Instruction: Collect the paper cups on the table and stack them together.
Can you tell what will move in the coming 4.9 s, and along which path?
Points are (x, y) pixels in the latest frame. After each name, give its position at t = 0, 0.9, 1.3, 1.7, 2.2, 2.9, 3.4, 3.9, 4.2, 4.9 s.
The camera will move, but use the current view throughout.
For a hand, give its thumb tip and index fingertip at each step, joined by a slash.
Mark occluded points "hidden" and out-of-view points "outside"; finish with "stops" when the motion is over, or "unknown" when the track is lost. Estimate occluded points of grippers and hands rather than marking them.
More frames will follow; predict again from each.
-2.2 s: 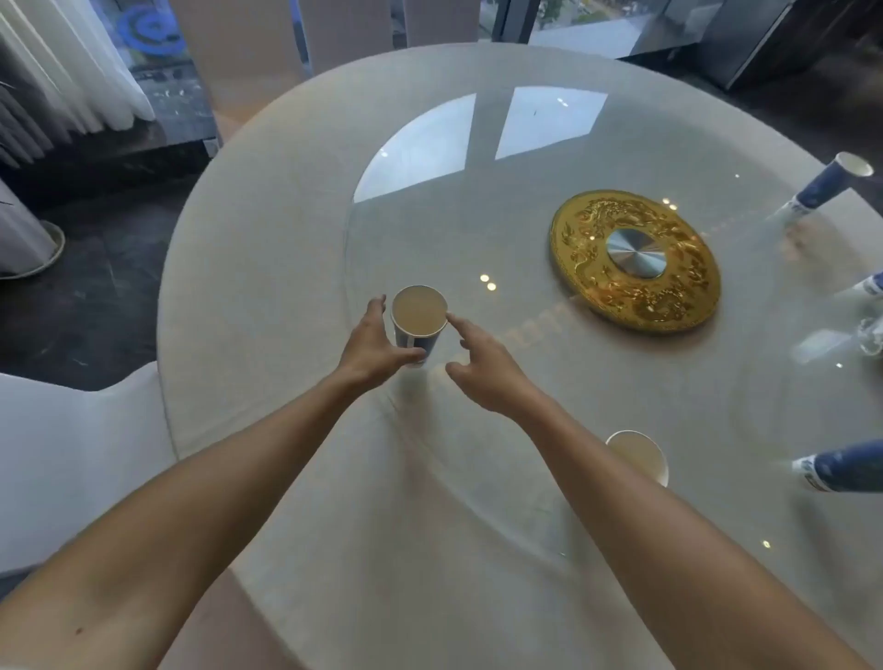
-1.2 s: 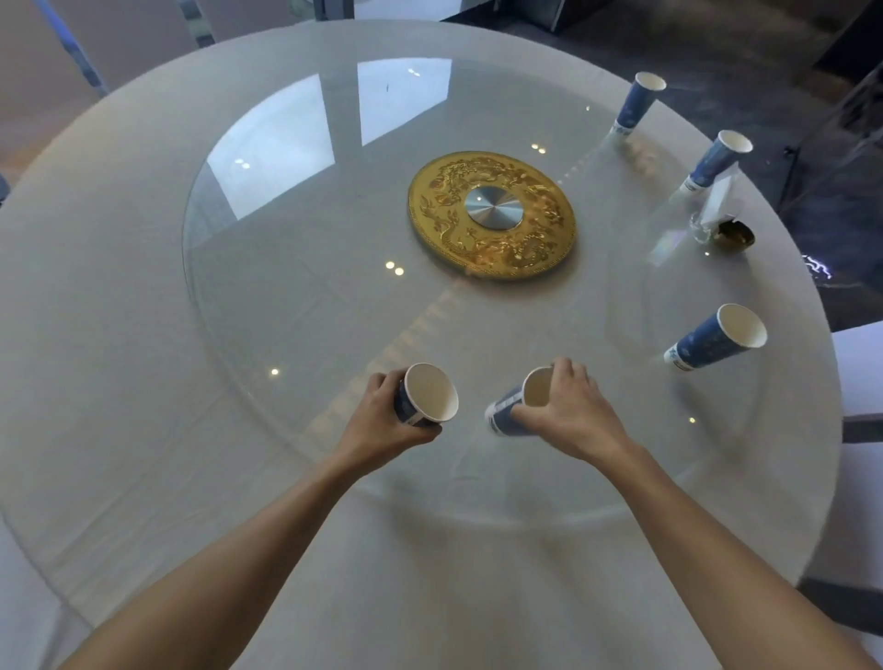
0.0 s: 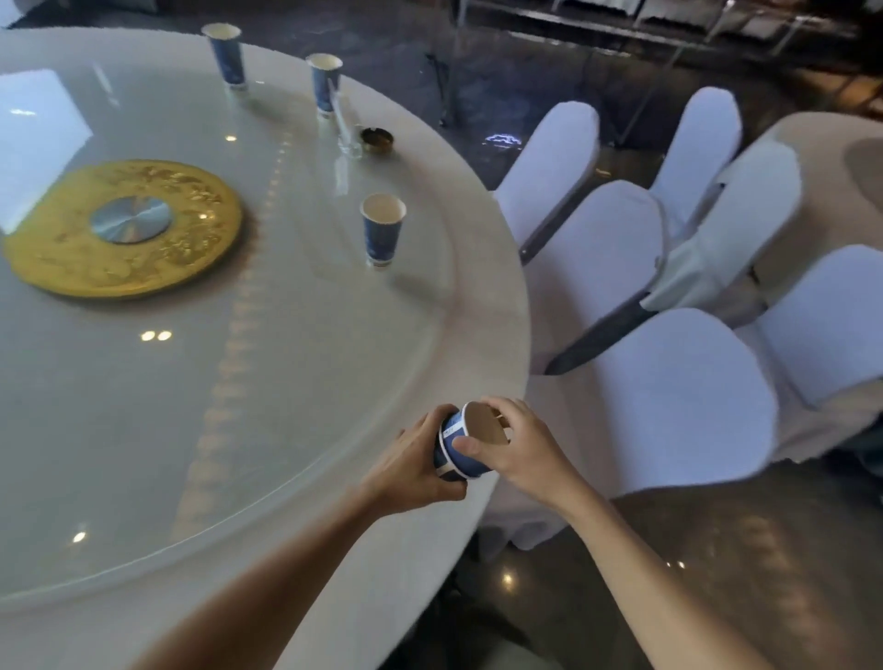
blue paper cup: (446, 455) (582, 470) (616, 460) (564, 433) (536, 440) (576, 398) (561, 357) (518, 348) (456, 289) (460, 251)
blue paper cup: (472, 438) (635, 455) (662, 436) (581, 409) (547, 422) (604, 370) (642, 323) (579, 298) (488, 233) (477, 187)
crumpled white tissue: hidden (532, 412) (532, 412) (532, 412) (521, 415) (585, 367) hidden hidden hidden (474, 232)
left hand: (459, 486)/(464, 419) (610, 497)/(597, 444) (646, 472)/(608, 426) (585, 439)/(555, 412) (559, 441)/(524, 423) (600, 401)/(562, 376) (607, 367)/(550, 333) (547, 352)/(505, 311) (484, 299)/(454, 271) (409, 234)/(367, 219)
right hand: (455, 439)/(472, 403) (582, 467)/(579, 438) (626, 449)/(610, 431) (580, 414)/(574, 408) (535, 427)/(520, 414) (581, 373)/(584, 368) (579, 361)/(552, 325) (527, 334)/(505, 294) (462, 277)/(458, 246) (461, 239)/(470, 207)

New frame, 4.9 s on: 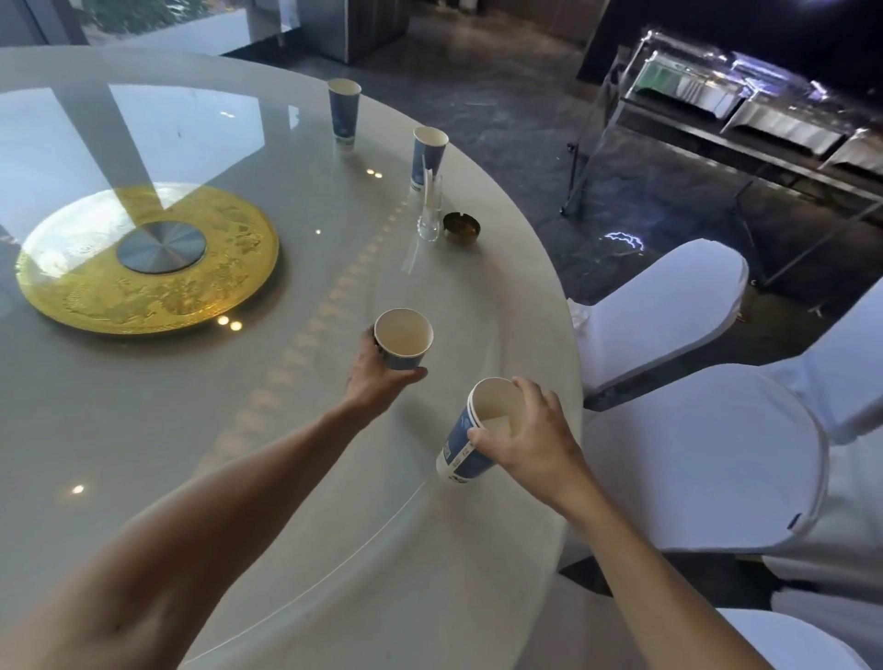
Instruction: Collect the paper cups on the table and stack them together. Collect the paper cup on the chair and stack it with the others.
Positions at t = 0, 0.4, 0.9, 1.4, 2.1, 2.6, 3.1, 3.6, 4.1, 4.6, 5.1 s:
blue paper cup: (469, 442) (516, 434) (643, 528) outside outside outside outside (796, 247) hidden hidden hidden
blue paper cup: (490, 413) (539, 407) (694, 491) outside outside outside outside (793, 238) (721, 193) (695, 213) (646, 251)
blue paper cup: (402, 341) (430, 380) (531, 521) outside outside outside outside (785, 260) hidden hidden hidden
crumpled white tissue: (497, 427) (547, 425) hidden hidden outside hidden hidden hidden (721, 196) (696, 214) (649, 251)
left hand: (424, 372)/(383, 333) (446, 421)/(418, 373) (553, 583)/(533, 503) outside outside outside outside (817, 244)/(784, 224) (735, 198)/(717, 179) (702, 210)/(689, 208) (654, 248)/(641, 255)
right hand: (474, 429)/(510, 378) (523, 420)/(562, 377) (679, 520)/(711, 456) outside outside outside outside (795, 234)/(770, 216) (713, 183)/(704, 184) (684, 201)/(680, 207) (628, 238)/(624, 246)

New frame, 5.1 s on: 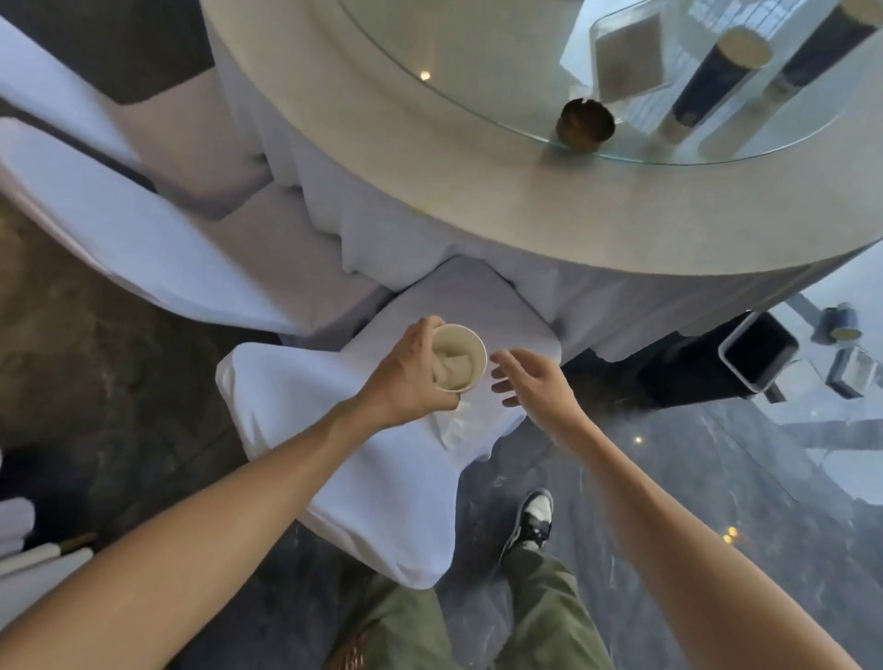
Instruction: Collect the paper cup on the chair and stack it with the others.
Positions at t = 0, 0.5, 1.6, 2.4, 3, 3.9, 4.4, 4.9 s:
blue paper cup: (454, 359) (454, 357) (669, 293) (841, 142) (853, 68) outside outside outside
blue paper cup: (717, 80) (717, 80) (717, 80) (717, 80) (717, 80) (710, 75) (732, 79) (858, 45)
crumpled white tissue: (453, 369) (450, 369) (668, 305) hidden hidden hidden hidden hidden
crumpled white tissue: (454, 427) (449, 422) (704, 233) (770, 175) (809, 108) hidden hidden hidden
left hand: (457, 401)/(447, 336) (452, 394)/(439, 343) (692, 341)/(656, 276) (873, 186)/(834, 117) (874, 104)/(838, 41) (756, 89)/(717, 46) (792, 71)/(749, 42) outside
right hand: (500, 358)/(492, 365) (451, 425)/(443, 398) (724, 251)/(725, 230) (832, 159)/(805, 168) (866, 99)/(843, 56) outside outside outside

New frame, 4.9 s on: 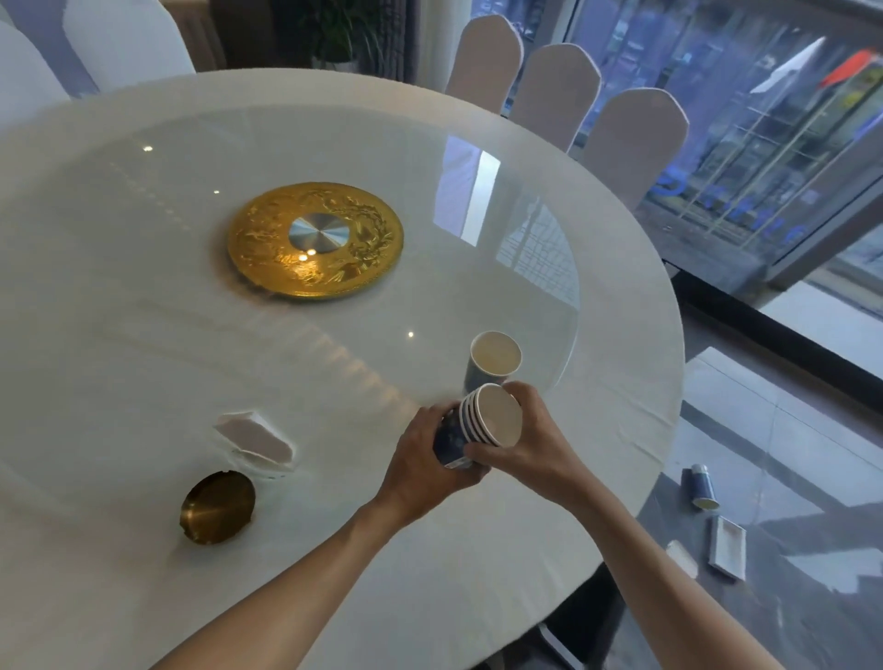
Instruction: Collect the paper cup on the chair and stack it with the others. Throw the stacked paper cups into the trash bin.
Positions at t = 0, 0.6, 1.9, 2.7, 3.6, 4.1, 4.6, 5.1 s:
blue paper cup: (493, 417) (582, 369) (543, 326) (721, 467) outside outside (615, 622) (574, 626)
blue paper cup: (455, 438) (530, 402) (510, 357) hidden hidden hidden hidden hidden
blue paper cup: (490, 361) (490, 361) (496, 375) (673, 485) hidden hidden hidden hidden
crumpled white tissue: hidden hidden (548, 331) (725, 478) outside outside (614, 622) (574, 626)
left hand: (494, 461)/(465, 402) (578, 421)/(542, 371) (522, 387)/(498, 353) (699, 518)/(677, 467) outside outside/(744, 659) (606, 613)/(597, 608) (564, 620)/(558, 619)
right hand: (471, 452)/(498, 391) (572, 401)/(584, 333) (525, 350)/(546, 298) (718, 488)/(736, 436) outside outside (626, 623)/(625, 619) (584, 629)/(579, 628)

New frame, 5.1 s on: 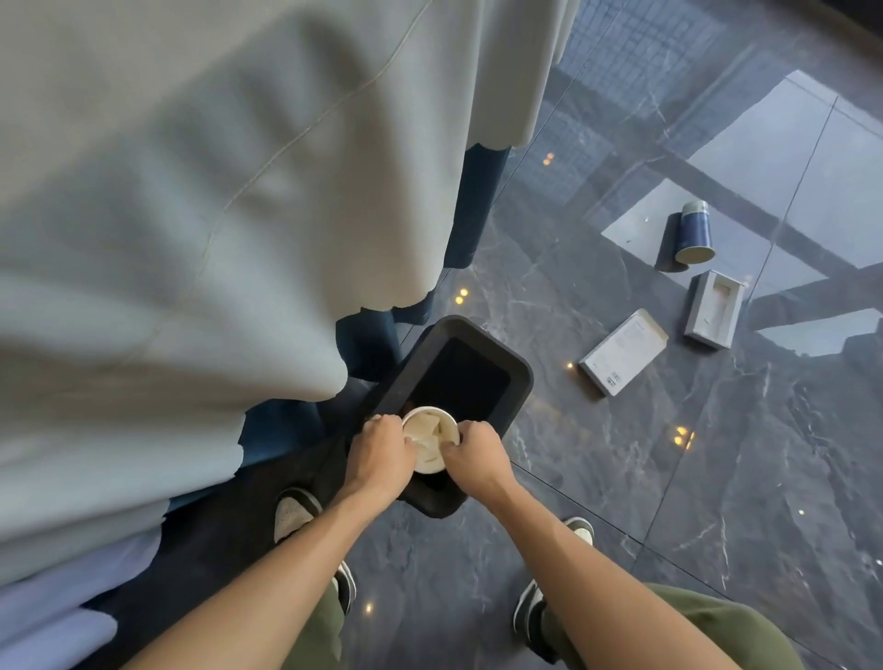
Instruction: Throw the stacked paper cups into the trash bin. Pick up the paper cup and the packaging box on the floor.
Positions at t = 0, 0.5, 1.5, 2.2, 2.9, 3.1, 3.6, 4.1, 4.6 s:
blue paper cup: (694, 233) (694, 233) (694, 233) (694, 233) (694, 233) (694, 233) (695, 231) (678, 262) (662, 270)
left hand: (404, 435)/(399, 434) (404, 443)/(395, 441) outside outside (787, 235)/(756, 214) (725, 248)/(709, 229) (679, 264)/(680, 243) (678, 278)/(689, 241) (676, 283)/(664, 255)
right hand: (446, 443)/(444, 440) (450, 459)/(442, 472) outside outside (819, 228)/(818, 223) (753, 233)/(755, 235) (703, 243)/(706, 251) (711, 247)/(704, 259) (653, 332)/(656, 333)

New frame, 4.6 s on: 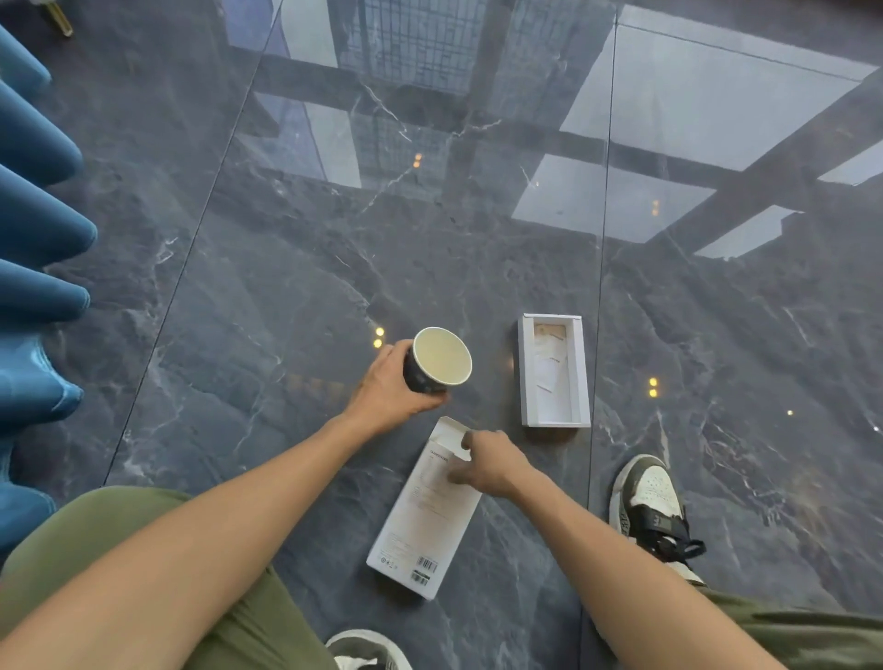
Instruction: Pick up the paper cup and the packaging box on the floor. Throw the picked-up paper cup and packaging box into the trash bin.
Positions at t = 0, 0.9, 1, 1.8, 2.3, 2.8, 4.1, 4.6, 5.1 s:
blue paper cup: (435, 363) (464, 384) (488, 381) (530, 395) (521, 388) (529, 316) hidden hidden hidden
white cardboard packaging box: (429, 508) (535, 399) (546, 392) (560, 384) (556, 383) (590, 300) hidden hidden hidden
white box tray: (553, 370) (553, 370) (553, 370) (529, 327) hidden hidden hidden hidden hidden
left hand: (445, 397)/(420, 348) (496, 394)/(467, 359) (517, 391)/(489, 358) (561, 392)/(540, 372) (551, 381)/(536, 365) (595, 293)/(558, 272) unknown
right hand: (453, 473)/(470, 458) (572, 355)/(558, 359) (578, 348)/(567, 352) (583, 378)/(573, 392) (573, 374)/(554, 384) (615, 301)/(600, 314) unknown

